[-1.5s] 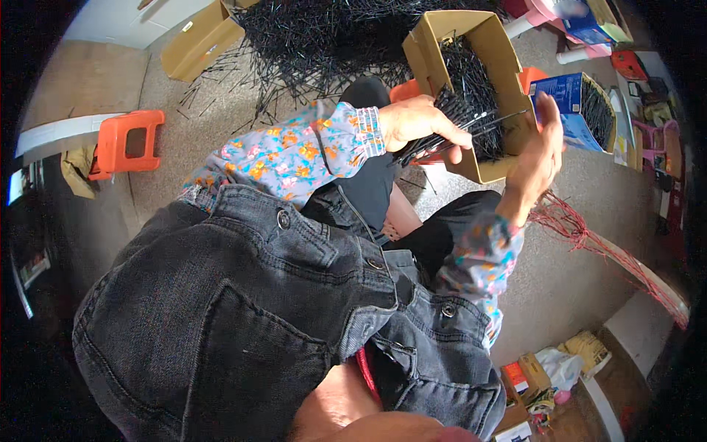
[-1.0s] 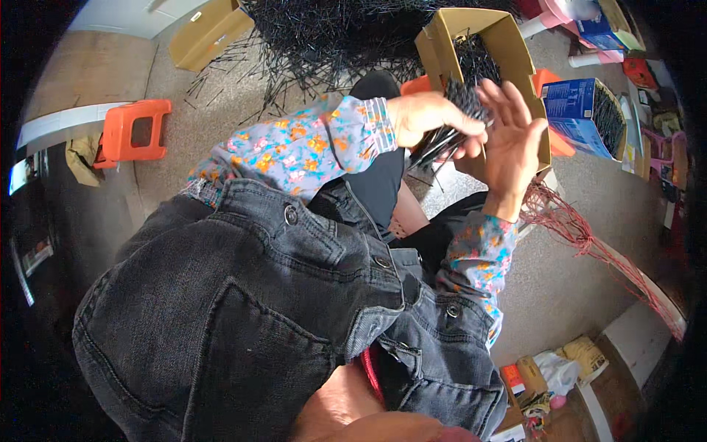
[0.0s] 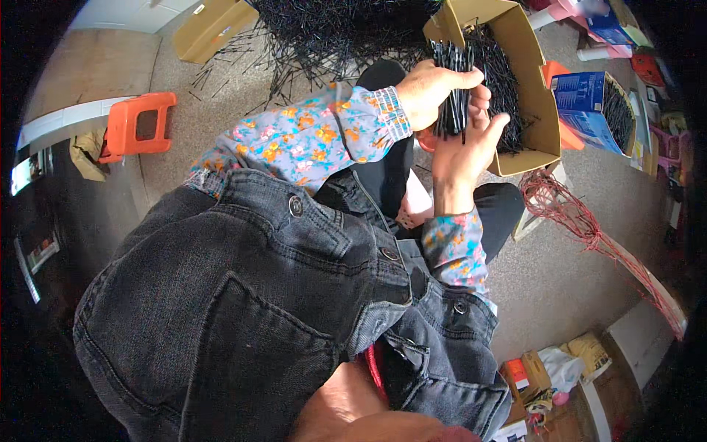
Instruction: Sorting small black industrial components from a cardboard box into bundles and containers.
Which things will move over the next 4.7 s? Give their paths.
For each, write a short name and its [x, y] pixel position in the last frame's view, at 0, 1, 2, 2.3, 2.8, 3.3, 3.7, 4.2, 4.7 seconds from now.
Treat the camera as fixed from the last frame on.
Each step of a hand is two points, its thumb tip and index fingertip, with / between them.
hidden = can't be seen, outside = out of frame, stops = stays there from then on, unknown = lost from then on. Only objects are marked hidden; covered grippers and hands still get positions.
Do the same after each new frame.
thick bundle of black plastic sticks: [453, 95] [531, 108] [609, 100] hidden hidden hidden hidden hidden hidden
left hand: [477, 74]/[478, 78] [467, 111]/[473, 112] [463, 112]/[471, 122] [464, 113]/[471, 126] [469, 106]/[472, 116] [470, 102]/[474, 112] [476, 101]/[477, 110] [474, 91]/[477, 100] [473, 76]/[471, 82]
right hand: [510, 122]/[471, 96] [519, 140]/[517, 147] [609, 92]/[613, 95] [597, 90]/[599, 92] [519, 76]/[524, 73] [483, 94]/[495, 93] [479, 98]/[490, 97] [529, 105]/[530, 112] [542, 113]/[531, 118]

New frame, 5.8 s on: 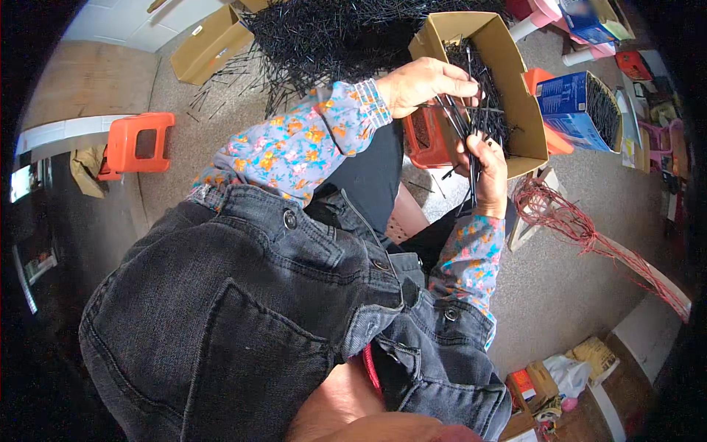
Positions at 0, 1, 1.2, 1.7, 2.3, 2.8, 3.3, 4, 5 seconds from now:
bundle of thin black plastic sticks: [468, 137] [462, 133] [462, 133] [462, 134] [485, 142] [484, 141] [461, 125] [457, 143] [473, 107]
left hand: [473, 87]/[479, 95] [472, 80]/[476, 94] [477, 100]/[480, 104] [477, 102]/[478, 107] [431, 32]/[440, 40] [468, 105]/[463, 131] [475, 111]/[470, 148] [474, 146]/[469, 166] [476, 119]/[480, 135]
right hand: [473, 137]/[463, 148] [465, 137]/[456, 148] [462, 136]/[454, 147] [463, 136]/[454, 150] [484, 143]/[474, 154] [485, 139]/[480, 143] [471, 141]/[474, 133] [499, 147]/[500, 108] [493, 140]/[499, 141]

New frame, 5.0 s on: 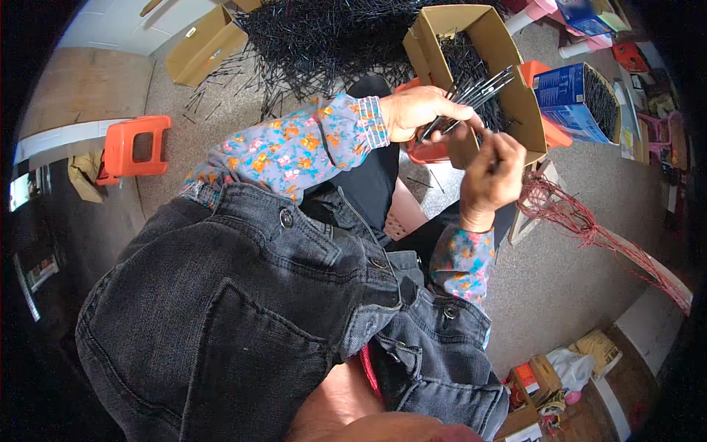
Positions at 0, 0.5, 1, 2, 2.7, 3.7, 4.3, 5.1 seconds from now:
bundle of thin black plastic sticks: [468, 102] [462, 90] [465, 102] [456, 85] [466, 100] [448, 133] [443, 112] [453, 114]
left hand: [471, 114]/[476, 130] [469, 102]/[471, 116] [468, 114]/[465, 127] [460, 91]/[466, 108] [467, 112]/[467, 129] [471, 127]/[476, 141] [459, 96]/[474, 97] [468, 95]/[484, 94]
right hand: [489, 135]/[495, 135] [485, 150]/[482, 138] [527, 134]/[498, 112] [524, 148]/[522, 135] [491, 127]/[505, 114] [550, 119]/[500, 79] [466, 128]/[431, 124] [477, 130]/[449, 140]

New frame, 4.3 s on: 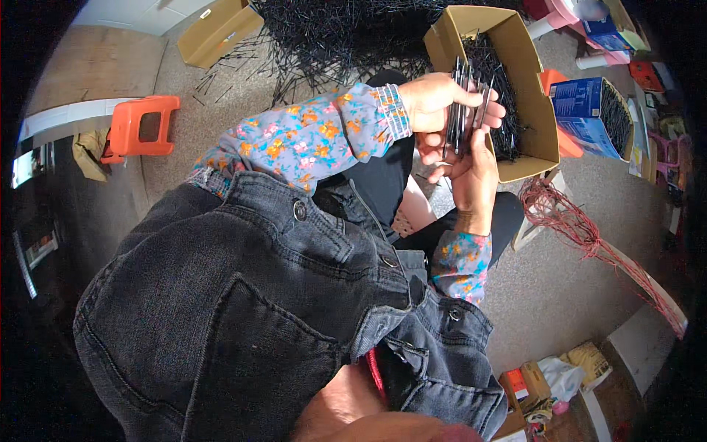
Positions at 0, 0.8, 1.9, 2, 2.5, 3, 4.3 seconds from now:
bundle of thin black plastic sticks: [464, 113] [474, 116] [448, 81] [445, 82] [434, 100] [441, 96] [440, 92]
small bunch of black plastic sticks: hidden hidden hidden hidden hidden [527, 97] [495, 175]
left hand: [482, 98]/[496, 100] [491, 99]/[507, 99] [463, 51]/[478, 66] [466, 56]/[478, 69] [459, 69]/[462, 83] [473, 79]/[471, 84] [470, 77]/[485, 86]
right hand: [486, 131]/[451, 123] [497, 135]/[468, 142] [518, 130]/[508, 128] [529, 128]/[525, 127] [497, 99]/[504, 102] [525, 105]/[531, 111] [492, 200]/[475, 200]

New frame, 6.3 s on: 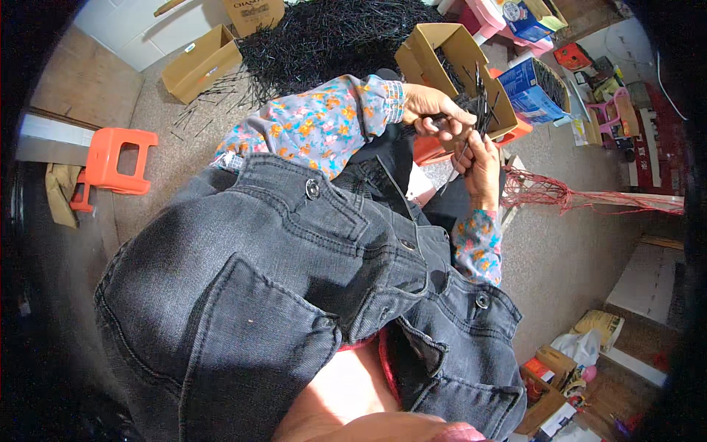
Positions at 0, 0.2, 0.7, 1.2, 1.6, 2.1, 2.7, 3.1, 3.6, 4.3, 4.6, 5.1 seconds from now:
bundle of thin black plastic sticks: [451, 113] [460, 116] [459, 114] [447, 111] [448, 104] [440, 100] [441, 103] [431, 80] [426, 69] [444, 84] stops
small bunch of black plastic sticks: [481, 119] [478, 121] [487, 118] [502, 122] [509, 121] [513, 127] [517, 128] [501, 115] [478, 113] [483, 115] stops
left hand: [467, 128]/[453, 134] [474, 150]/[459, 141] [463, 136]/[462, 133] [466, 120]/[467, 126] [469, 119]/[464, 125] [462, 97]/[464, 110] [471, 107]/[476, 110] [455, 56]/[459, 71] [440, 43]/[448, 55] [478, 90]/[473, 86] [477, 97]/[474, 91] [477, 90]/[477, 90]
right hand: [475, 133]/[470, 138] [469, 130]/[465, 134] [480, 128]/[471, 131] [499, 131]/[487, 132] [504, 130]/[492, 133] [502, 130]/[499, 133] [511, 131]/[504, 132] [502, 131]/[487, 136] [476, 129]/[467, 134] [484, 127]/[470, 122] [492, 127]/[476, 125] [498, 128]/[479, 130]

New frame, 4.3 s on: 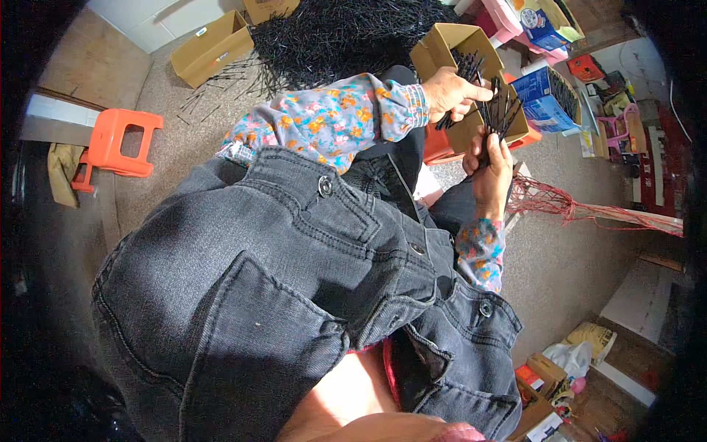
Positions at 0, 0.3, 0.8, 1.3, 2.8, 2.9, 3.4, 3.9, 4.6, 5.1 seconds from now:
bundle of thin black plastic sticks: [458, 88] [459, 90] [458, 90] [462, 94] [447, 77] [450, 80] [444, 78] [456, 80] [461, 87] [443, 66]
small bunch of black plastic sticks: [495, 124] [497, 125] [500, 124] [498, 123] [508, 122] [505, 120] [487, 110] [486, 114] [487, 118] [480, 120]
left hand: [493, 97]/[487, 93] [491, 105]/[488, 98] [491, 97]/[492, 97] [492, 114]/[492, 110] [457, 43]/[454, 57] [455, 43]/[454, 58] [470, 61]/[474, 72] [487, 82]/[498, 93] [502, 93]/[500, 101] [462, 45]/[465, 59]
right hand: [495, 136]/[482, 130] [503, 136]/[488, 133] [509, 138]/[490, 139] [506, 136]/[487, 137] [516, 138]/[499, 137] [512, 134]/[496, 134] [492, 122]/[476, 124] [494, 126]/[476, 128] [497, 131]/[479, 136] [490, 131]/[473, 133]

